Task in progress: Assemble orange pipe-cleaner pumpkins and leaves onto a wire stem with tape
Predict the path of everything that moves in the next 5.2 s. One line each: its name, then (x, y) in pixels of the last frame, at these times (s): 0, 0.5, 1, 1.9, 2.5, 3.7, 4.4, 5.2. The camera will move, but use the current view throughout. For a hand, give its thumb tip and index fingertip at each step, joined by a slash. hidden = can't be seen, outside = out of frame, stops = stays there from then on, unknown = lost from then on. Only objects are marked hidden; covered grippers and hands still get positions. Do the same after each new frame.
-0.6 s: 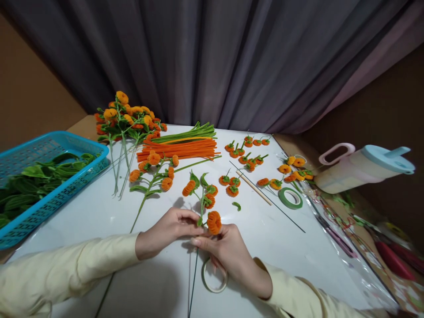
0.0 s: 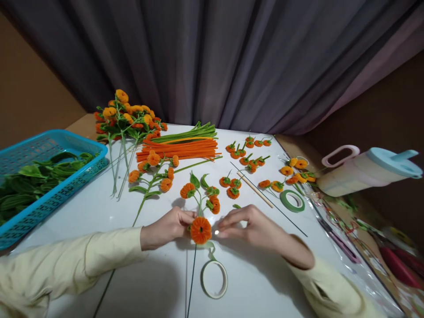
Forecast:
thin pale tape roll: (214, 279) (214, 279) (214, 279) (214, 279) (214, 279) (214, 279) (214, 269) (214, 259)
small green pipe-cleaner leaf: (237, 206) (229, 207) (222, 209) hidden hidden hidden hidden (200, 242)
left hand: (200, 238)/(200, 242) (197, 238)/(199, 240) (196, 237)/(199, 239) (201, 239)/(201, 239) (201, 240)/(197, 242) (203, 238)/(202, 241) (205, 235)/(205, 235) (200, 239)/(201, 230)
right hand: (218, 235)/(216, 235) (241, 204)/(233, 206) (227, 209)/(220, 212) (207, 236)/(208, 240) (207, 240)/(213, 250) (202, 248)/(205, 258) (206, 242)/(200, 249) (211, 238)/(204, 249)

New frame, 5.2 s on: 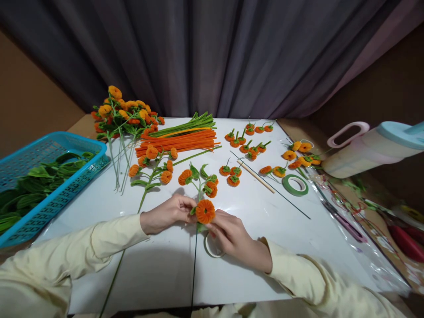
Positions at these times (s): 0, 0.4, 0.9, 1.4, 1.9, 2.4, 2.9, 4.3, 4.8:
thin pale tape roll: (215, 243) (214, 241) (215, 245) (218, 247) (220, 259) stops
left hand: (200, 224)/(202, 217) (204, 228)/(203, 225) (202, 229)/(197, 228) (202, 227)/(200, 227) (201, 228)/(204, 226) (202, 227)/(204, 225) (204, 222)/(205, 224) (204, 225)/(200, 227) (203, 223)/(199, 226)
right hand: (210, 223)/(205, 233) (212, 224)/(200, 232) (209, 225)/(200, 231) (201, 232)/(205, 233) (200, 234)/(211, 249) (202, 233)/(215, 249) (202, 231)/(221, 252) (198, 229)/(214, 248) (199, 229)/(207, 240)

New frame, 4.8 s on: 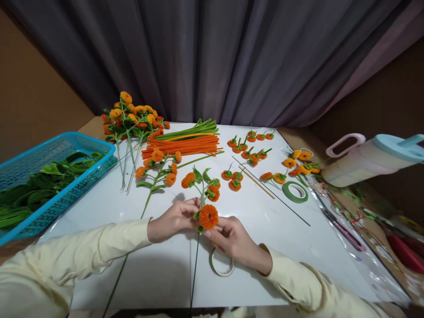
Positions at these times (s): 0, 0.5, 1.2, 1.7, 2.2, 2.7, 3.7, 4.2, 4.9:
wire stem with orange pumpkins and leaves: (202, 210) (203, 212) (203, 213) (203, 214) (203, 216) (206, 216) (206, 219) (208, 219) (203, 215)
thin pale tape roll: (222, 261) (222, 259) (222, 259) (222, 259) (222, 259) (218, 267) (218, 265) (221, 271) (218, 280)
left hand: (206, 224)/(202, 228) (207, 226)/(206, 227) (207, 228)/(201, 231) (207, 234)/(194, 237) (212, 231)/(196, 231) (204, 234)/(201, 235) (208, 235)/(201, 232) (202, 227)/(201, 230) (204, 226)/(192, 239)
right hand: (203, 230)/(210, 242) (204, 233)/(208, 236) (201, 232)/(212, 244) (196, 237)/(209, 253) (197, 247)/(206, 267) (203, 238)/(210, 263) (205, 241)/(209, 262) (206, 238)/(204, 259) (203, 242)/(208, 262)

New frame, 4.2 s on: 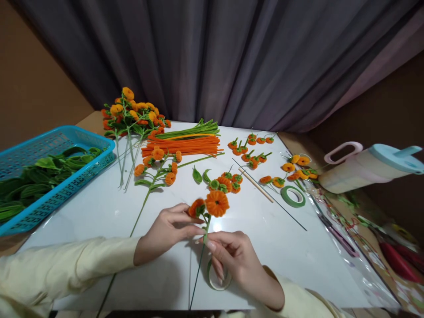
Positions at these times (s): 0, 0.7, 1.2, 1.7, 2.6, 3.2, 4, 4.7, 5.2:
wire stem with orange pumpkins and leaves: (208, 221) (203, 217) (202, 216) (205, 216) (205, 215) (204, 217) (209, 215) (209, 213) (208, 211)
thin pale tape roll: (219, 274) (229, 277) stops
small green pipe-cleaner leaf: hidden hidden (206, 236) (207, 235) (208, 234) hidden hidden hidden (212, 230)
left hand: (201, 229)/(200, 232) (204, 228)/(191, 240) (205, 229)/(191, 239) (208, 228)/(195, 239) (209, 223)/(201, 232) (212, 233)/(197, 234) (212, 228)/(208, 232) (209, 227)/(206, 232) (209, 228)/(203, 227)
right hand: (206, 240)/(203, 261) (202, 244)/(206, 265) (202, 245)/(206, 267) (202, 242)/(207, 264) (205, 243)/(200, 260) (203, 248)/(210, 273) (207, 242)/(215, 264) (208, 237)/(218, 263) (211, 238)/(218, 259)

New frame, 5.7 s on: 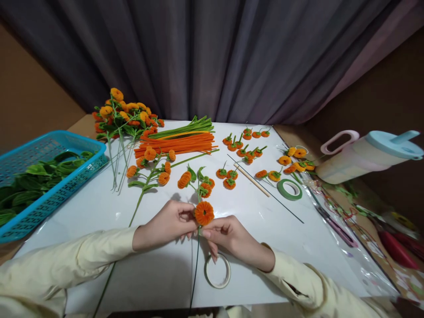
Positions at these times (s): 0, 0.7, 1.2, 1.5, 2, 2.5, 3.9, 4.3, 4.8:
thin pale tape roll: (217, 270) (217, 270) (217, 270) (217, 270) (217, 270) (217, 270) (217, 258) (218, 258) (223, 259)
left hand: (197, 226)/(196, 227) (200, 225)/(194, 227) (200, 225)/(197, 226) (199, 223)/(194, 229) (198, 222)/(191, 230) (205, 220)/(203, 218) (209, 220)/(205, 221) (208, 221)/(205, 223) (207, 223)/(204, 224)
right hand: (203, 231)/(205, 247) (203, 231)/(201, 239) (203, 233)/(204, 241) (203, 227)/(203, 242) (206, 226)/(208, 238) (207, 225)/(214, 236) (206, 226)/(204, 239) (207, 226)/(208, 228) (203, 233)/(217, 234)

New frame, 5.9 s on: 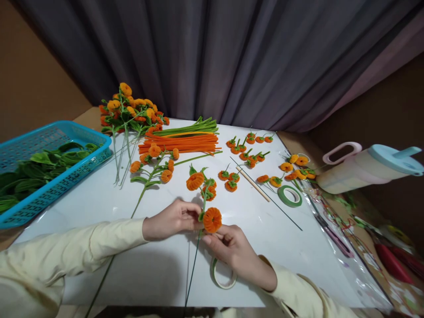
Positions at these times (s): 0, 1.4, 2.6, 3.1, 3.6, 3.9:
wire stem with orange pumpkins and leaves: (203, 214) (204, 201) (202, 203) stops
left hand: (207, 227)/(202, 224) (206, 215)/(203, 209) (203, 207)/(209, 207) (203, 208)/(205, 209) (201, 206)/(205, 204) (199, 205)/(206, 203)
right hand: (204, 236)/(216, 249) (205, 222)/(200, 234) (201, 224)/(198, 237) (199, 226)/(209, 243) (198, 224)/(197, 239) (198, 224)/(196, 238)

